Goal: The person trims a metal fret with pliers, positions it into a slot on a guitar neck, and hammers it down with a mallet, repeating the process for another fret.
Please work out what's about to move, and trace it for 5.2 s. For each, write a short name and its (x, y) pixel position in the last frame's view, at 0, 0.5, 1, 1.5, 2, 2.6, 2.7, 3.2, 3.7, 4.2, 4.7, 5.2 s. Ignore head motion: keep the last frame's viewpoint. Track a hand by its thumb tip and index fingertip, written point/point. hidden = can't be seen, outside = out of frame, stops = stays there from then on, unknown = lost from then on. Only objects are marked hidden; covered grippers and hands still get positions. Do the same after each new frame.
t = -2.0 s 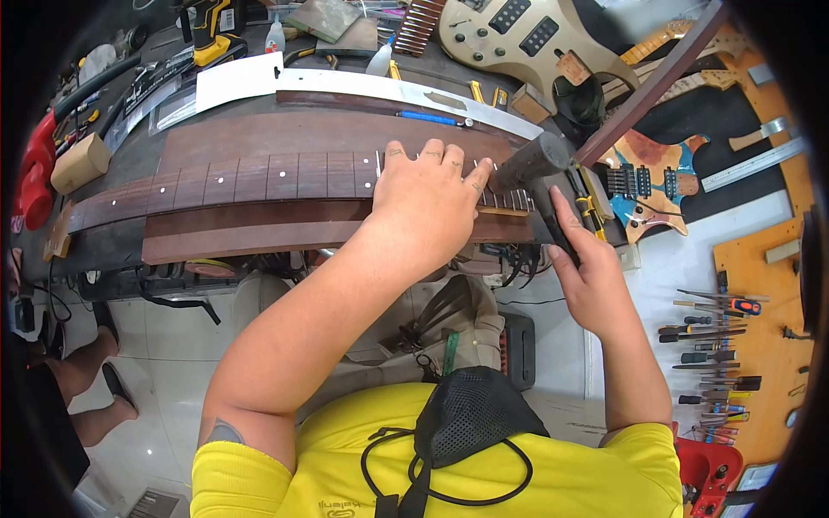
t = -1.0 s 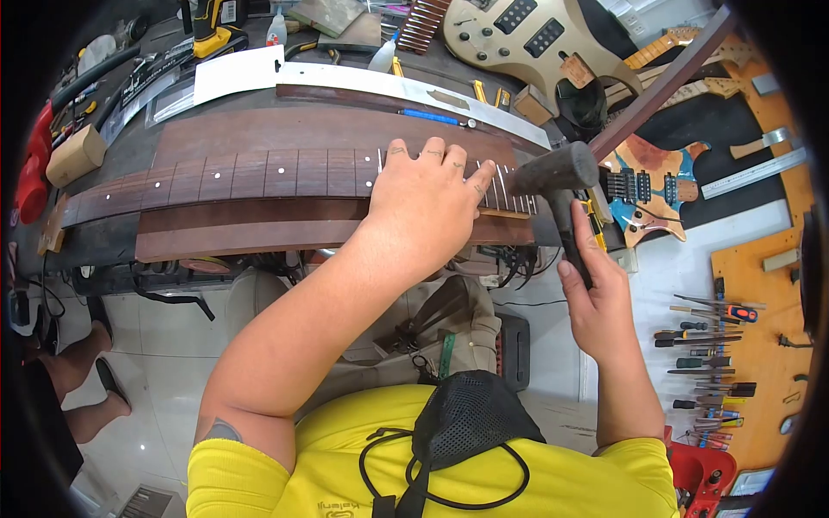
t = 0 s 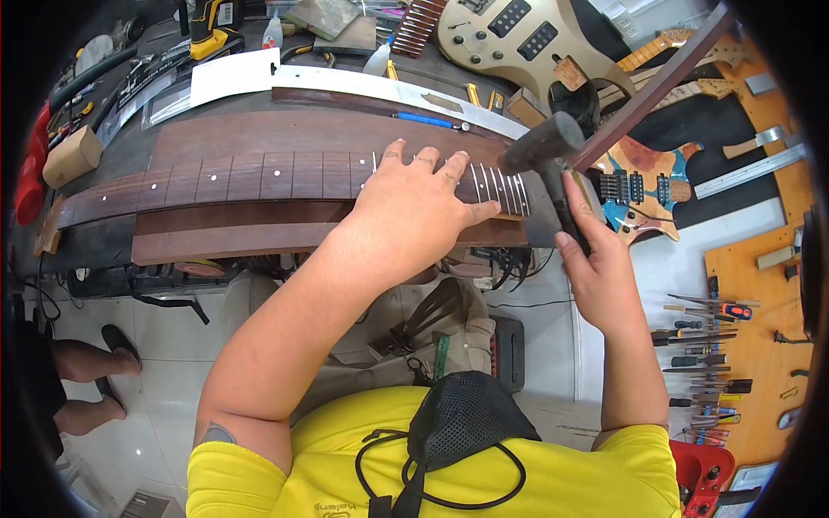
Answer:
black rubber mallet: (553, 179) (556, 164) (545, 164) (538, 164) (561, 192) (556, 208) stops
yellow and black pliers: (584, 211) (584, 211) (584, 211) (584, 211) (584, 211) (584, 211) (584, 211) (581, 209) (601, 297) (513, 342) (505, 345) (501, 341)
thin metal fret wire: hidden hidden hidden hidden hidden hidden hidden hidden hidden (546, 367) (542, 361) (496, 337)
left hand: (444, 213)/(490, 196) (445, 219)/(490, 196) (444, 218)/(489, 197) (443, 217)/(491, 198) (451, 200)/(488, 167) (162, 98)/(166, 94) (164, 92)/(167, 90) (226, 135)/(241, 112) (393, 301)/(402, 294) (504, 377)/(556, 359) (484, 384)/(547, 365) (556, 458)/(572, 304)
right hand: (557, 237)/(558, 174) (561, 222)/(564, 160) (558, 219)/(556, 160) (559, 215)/(552, 156) (561, 227)/(571, 194) (568, 295)/(570, 279) (573, 299)/(575, 284) (584, 232)/(595, 226) (582, 310)/(590, 300) (504, 404)/(504, 398) (498, 405)/(501, 401) (491, 398)/(472, 369)

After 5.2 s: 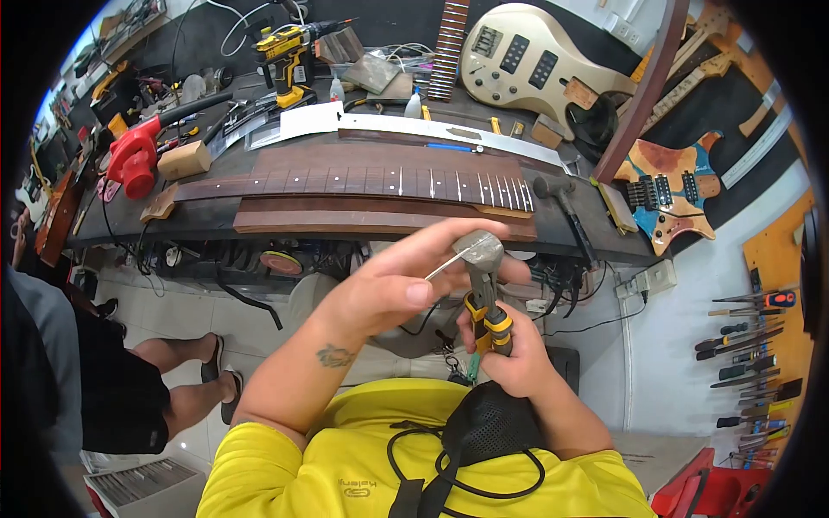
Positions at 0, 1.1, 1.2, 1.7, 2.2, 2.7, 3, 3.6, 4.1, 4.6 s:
yellow and black pliers: (484, 293) (491, 282) (490, 286) (476, 288) (476, 286) (470, 287) (466, 293) (471, 292) (467, 302) (475, 282)
thin metal fret wire: (452, 260) (459, 252) (458, 251) (452, 244) (424, 244) (448, 237) (445, 241) (415, 271) (434, 256) (429, 246)
left hand: (426, 277)/(495, 224) (433, 281)/(465, 204) (451, 286)/(478, 245) (431, 256)/(432, 245) (411, 246)/(411, 236) (419, 245)/(423, 233) (418, 252)/(427, 238) (421, 250)/(436, 213) (410, 294)/(485, 239) (398, 234)/(452, 220)
right hand: (482, 353)/(462, 318) (484, 360)/(459, 322) (487, 368)/(452, 324) (481, 359)/(456, 292) (479, 356)/(458, 288) (480, 358)/(457, 290) (478, 364)/(453, 293) (473, 352)/(454, 316) (468, 364)/(444, 329) (466, 349)/(450, 311)

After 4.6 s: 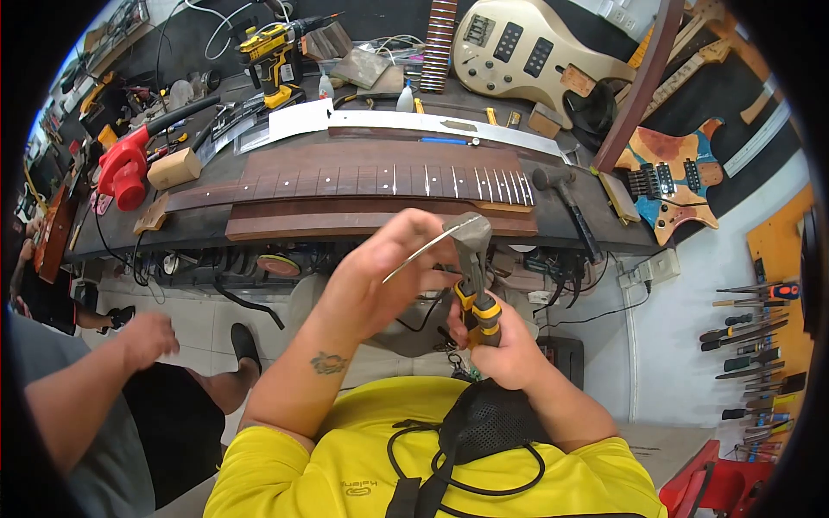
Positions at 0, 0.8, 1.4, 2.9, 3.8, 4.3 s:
yellow and black pliers: (475, 282) (468, 290) (454, 301) (456, 292) (454, 299) (451, 302)
left hand: (390, 244)/(448, 222) (402, 253)/(421, 246) (367, 288)/(480, 258) (401, 255)/(411, 236) (398, 264)/(416, 252) (391, 266)/(415, 248)
right hand: (468, 352)/(450, 314) (476, 353)/(457, 296) (467, 366)/(440, 330) (474, 359)/(445, 293) (473, 362)/(450, 294) (472, 363)/(445, 299)

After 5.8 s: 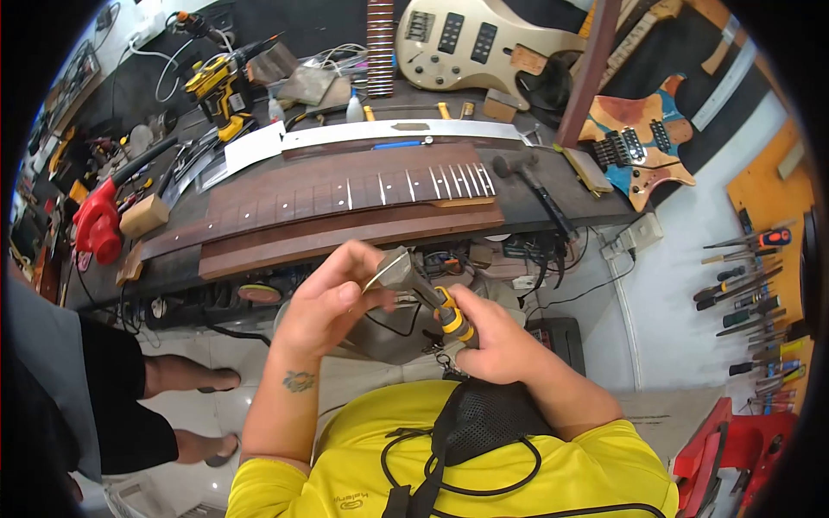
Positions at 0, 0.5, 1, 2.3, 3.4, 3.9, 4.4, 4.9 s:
black rubber mallet: (534, 185) (534, 185) (534, 185) (534, 185) (534, 185) (531, 184) (528, 183) (459, 151)
yellow and black pliers: (434, 299) (538, 229) (558, 163) (524, 169) (524, 169) (524, 169) (524, 169) hidden
left hand: (341, 288)/(383, 252) (356, 317)/(371, 324) (384, 281)/(395, 283) (402, 292)/(422, 290) (385, 208)/(410, 181) (382, 210)/(414, 182) (377, 208)/(415, 181) (384, 207)/(411, 185)
right hand: (460, 349)/(436, 305) (548, 257)/(550, 215) (555, 183)/(571, 161) (434, 204)/(421, 163) (431, 204)/(419, 164) (435, 198)/(426, 149) (545, 195)/(555, 189) (488, 182)/(484, 141)

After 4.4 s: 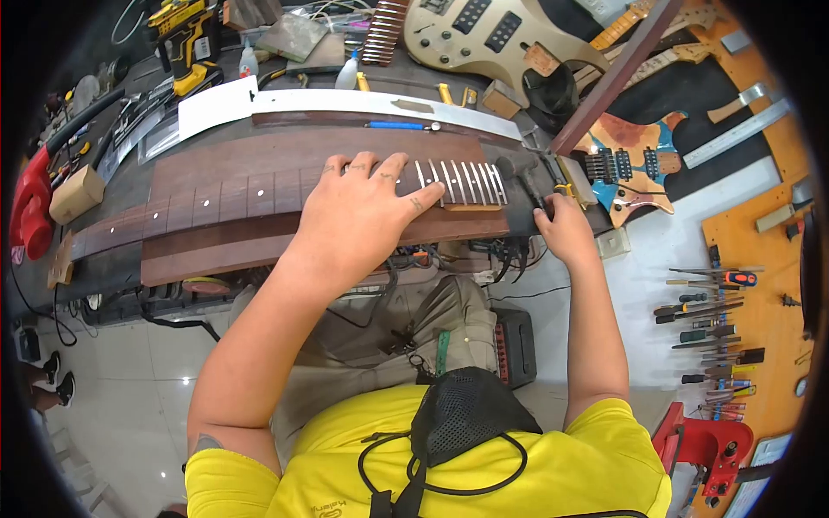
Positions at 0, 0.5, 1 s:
black rubber mallet: (531, 192) (504, 160) (475, 159)
left hand: (379, 205)/(432, 179) (389, 206)/(426, 182) (396, 207)/(418, 191)
right hand: (542, 205)/(551, 200) (521, 197)/(519, 149) (500, 197)/(496, 145)

